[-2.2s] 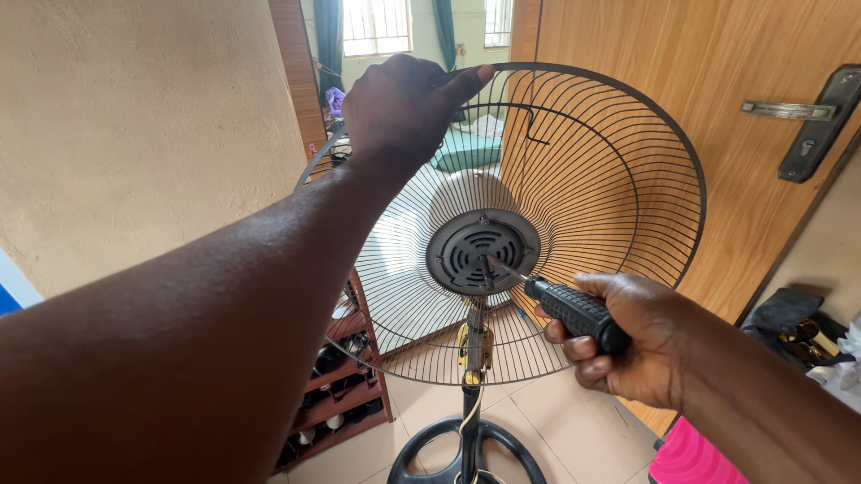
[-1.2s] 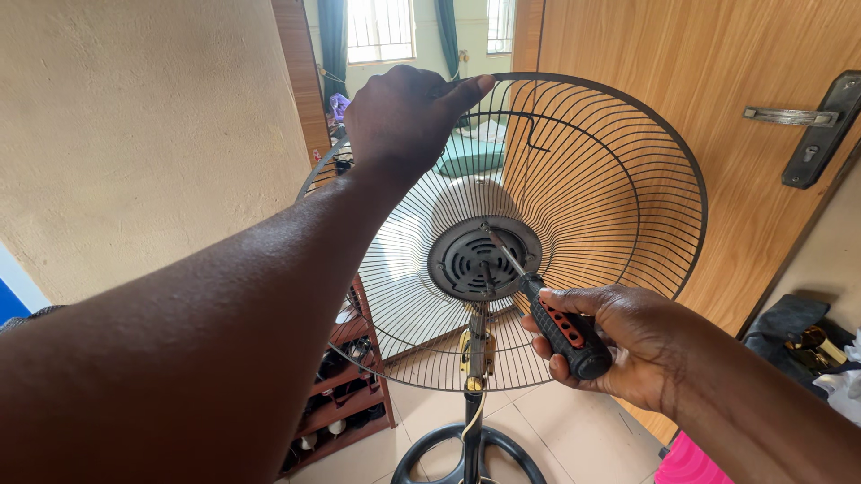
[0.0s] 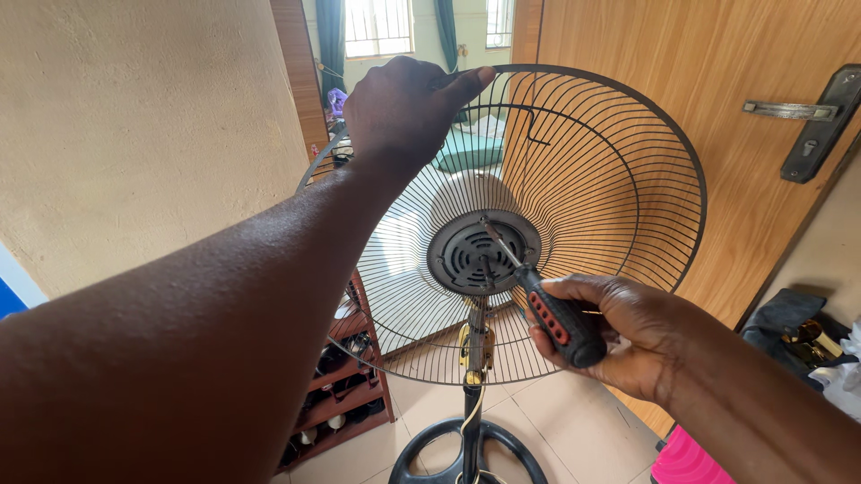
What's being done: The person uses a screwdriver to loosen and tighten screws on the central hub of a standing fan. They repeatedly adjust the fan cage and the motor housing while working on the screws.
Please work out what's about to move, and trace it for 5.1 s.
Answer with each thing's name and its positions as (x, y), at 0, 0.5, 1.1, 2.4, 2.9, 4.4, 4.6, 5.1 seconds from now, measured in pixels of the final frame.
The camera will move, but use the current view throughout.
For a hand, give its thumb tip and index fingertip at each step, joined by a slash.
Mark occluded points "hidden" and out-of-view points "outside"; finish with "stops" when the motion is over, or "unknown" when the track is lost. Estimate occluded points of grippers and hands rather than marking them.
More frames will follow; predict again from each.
black and red screwdriver: (546, 305) (558, 303) (556, 296) (537, 295) (540, 295) (521, 294) (528, 300) (518, 297)
left hand: (490, 73)/(442, 128) (491, 75)/(442, 128) (489, 75)/(456, 112) (505, 244)/(510, 250) (507, 244)/(505, 253) (496, 237)/(506, 242) (514, 244)/(508, 249) (500, 241)/(507, 245)
right hand: (554, 283)/(550, 298) (552, 260)/(539, 295) (553, 266)/(544, 292) (535, 277)/(532, 296) (537, 276)/(534, 297) (528, 281)/(527, 304) (520, 284)/(528, 307) (538, 297)/(527, 317)

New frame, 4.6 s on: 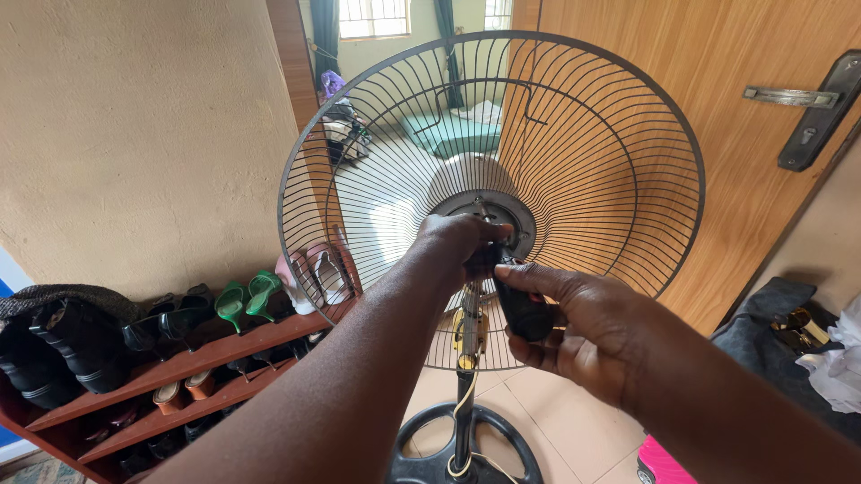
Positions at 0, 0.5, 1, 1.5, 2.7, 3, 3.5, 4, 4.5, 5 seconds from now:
black and red screwdriver: (515, 284) (505, 281) (492, 286) (512, 292) (505, 293) (513, 292) (515, 286) (507, 290) (515, 290) (508, 279)
left hand: (503, 228)/(497, 233) (488, 225)/(495, 228) (483, 228)/(491, 237) (504, 232)/(501, 241) (495, 233)/(493, 240) (493, 233)/(496, 244) (491, 229)/(500, 234) (494, 233)/(498, 238) (496, 234)/(498, 243) (486, 226)/(499, 234)
right hand: (507, 268)/(516, 292) (526, 281)/(514, 301) (526, 279)/(497, 309) (506, 284)/(508, 310) (535, 285)/(496, 311) (522, 288)/(510, 307) (533, 277)/(503, 302) (541, 279)/(509, 305) (528, 276)/(521, 299) (528, 274)/(509, 298)

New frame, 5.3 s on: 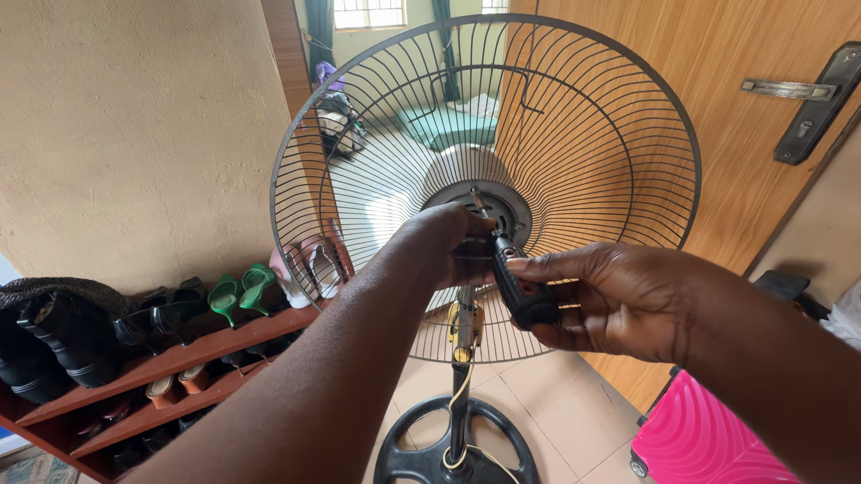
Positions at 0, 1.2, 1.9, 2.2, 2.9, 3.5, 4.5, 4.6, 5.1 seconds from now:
black and red screwdriver: (517, 272) (527, 280) (541, 277) (542, 279) (551, 270) (554, 269) (566, 271) (564, 265) (582, 266)
left hand: (487, 218)/(495, 229) (493, 222)/(496, 227) (467, 208)/(478, 210) (443, 197)/(465, 197) (425, 204)/(457, 199) (426, 199)/(460, 198) (424, 203)/(454, 197) (424, 200)/(455, 191) (402, 215)/(425, 206)
right hand: (522, 264)/(523, 282) (515, 274)/(516, 297) (534, 267)/(535, 287) (535, 267)/(530, 287) (551, 240)/(542, 272) (542, 247)/(541, 273) (557, 256)/(562, 273) (554, 250)/(559, 271) (569, 257)/(585, 275)

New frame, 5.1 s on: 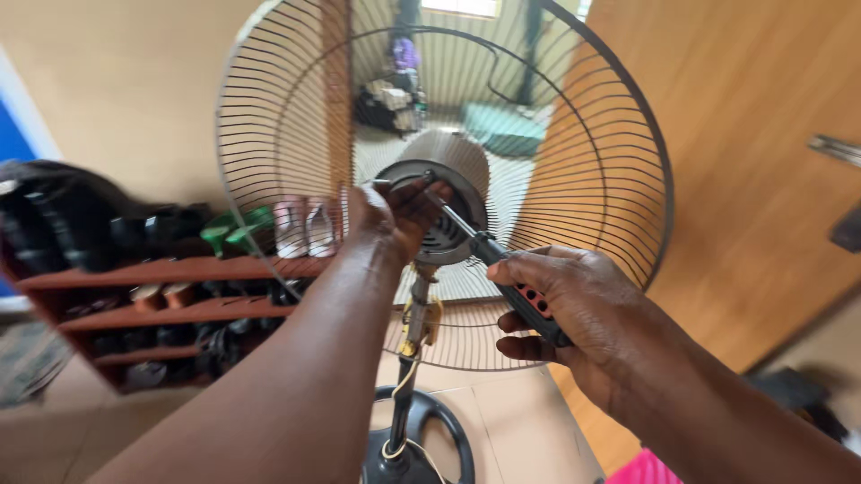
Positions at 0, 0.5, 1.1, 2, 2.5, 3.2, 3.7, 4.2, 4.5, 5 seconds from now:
black and red screwdriver: (506, 273) (479, 282) (494, 288) (453, 326) (527, 331) (520, 332) (514, 334) (432, 347) (320, 412) outside
standing fan with wire cage: (430, 211) (430, 211) (430, 211) (430, 211) (408, 215) (420, 212) (415, 214) (457, 212) stops
small metal screw: (429, 175) (410, 183) (416, 188) (332, 306) hidden hidden hidden hidden hidden hidden
left hand: (366, 188)/(393, 183) (361, 196)/(385, 186) (401, 197)/(410, 194) (317, 286)/(321, 292) (389, 225)/(387, 245) (420, 231)/(398, 234) (421, 235)/(392, 235) (360, 335)/(369, 323) (238, 466)/(249, 451) outside
right hand: (493, 261)/(509, 284) (463, 271)/(466, 287) (478, 276)/(478, 286) (456, 307)/(443, 325) (539, 303)/(515, 325) (515, 306)/(503, 326) (512, 308)/(496, 331) (424, 324)/(427, 343) (281, 414)/(299, 428) outside

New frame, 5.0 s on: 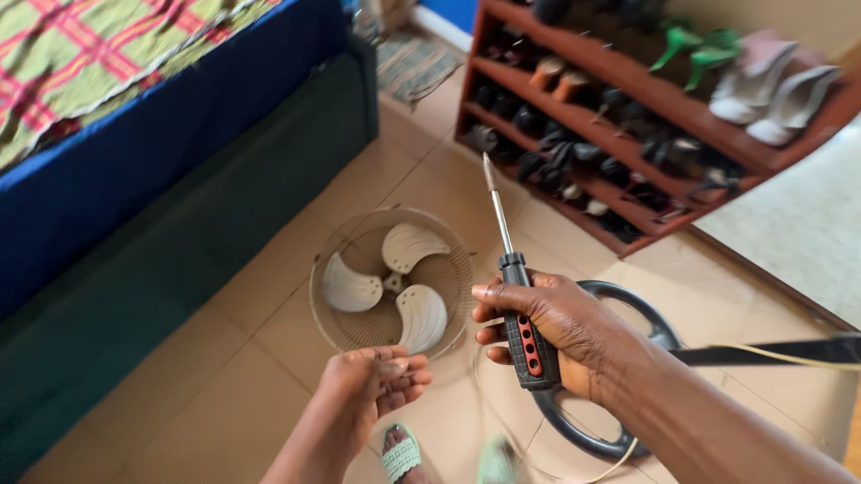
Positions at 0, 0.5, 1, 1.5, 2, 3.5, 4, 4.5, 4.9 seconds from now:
black and red screwdriver: (519, 298) (414, 283) (356, 282) (321, 293) (345, 327) outside outside outside outside
standing fan with wire cage: (753, 352) (753, 352) (753, 352) (753, 352) (753, 352) (753, 352) (844, 233) outside outside
left hand: (393, 365)/(401, 356) (331, 317)/(339, 306) (295, 303)/(297, 303) (256, 309)/(277, 309) (279, 360)/(301, 355) outside unknown
right hand: (479, 286)/(492, 298) (393, 304)/(402, 285) (335, 299)/(343, 284) (303, 309)/(309, 298) (332, 351)/(327, 342) outside outside outside outside

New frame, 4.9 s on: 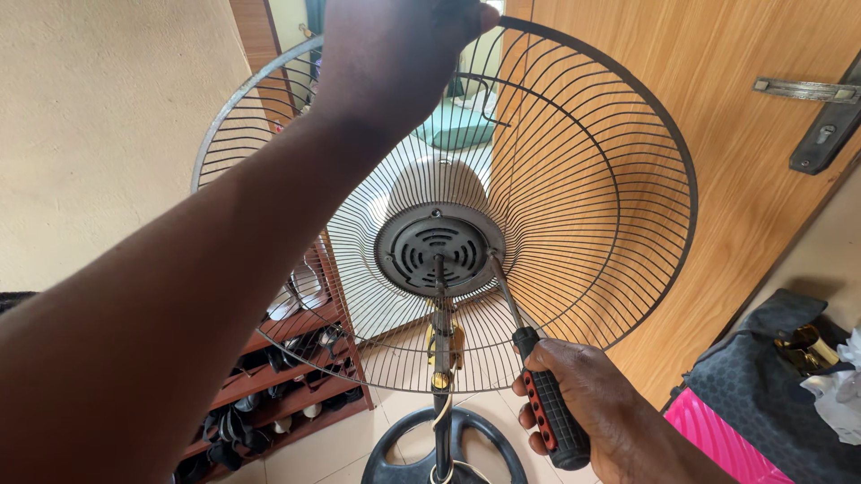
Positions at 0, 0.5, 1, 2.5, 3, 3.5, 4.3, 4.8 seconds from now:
black and red screwdriver: (538, 372) (541, 370) (541, 371) (518, 369) (520, 368) (552, 356) (534, 343) (544, 340)
standing fan with wire cage: (440, 250) (437, 250) (438, 249) (438, 250) (424, 265) (442, 265) (449, 270) (464, 275)
left hand: (460, 18)/(486, 6) (472, 15)/(482, 7) (465, 14)/(481, 6) (505, 17)/(468, 26) (492, 35)/(477, 31) (465, 78)/(477, 26) (474, 43)/(471, 28) (469, 167)/(447, 134)
right hand: (531, 354)/(530, 375) (532, 352)/(530, 374) (531, 355)/(531, 376) (510, 348)/(508, 379) (524, 345)/(511, 373) (566, 348)/(542, 369) (518, 358)/(538, 354) (558, 330)/(557, 353)

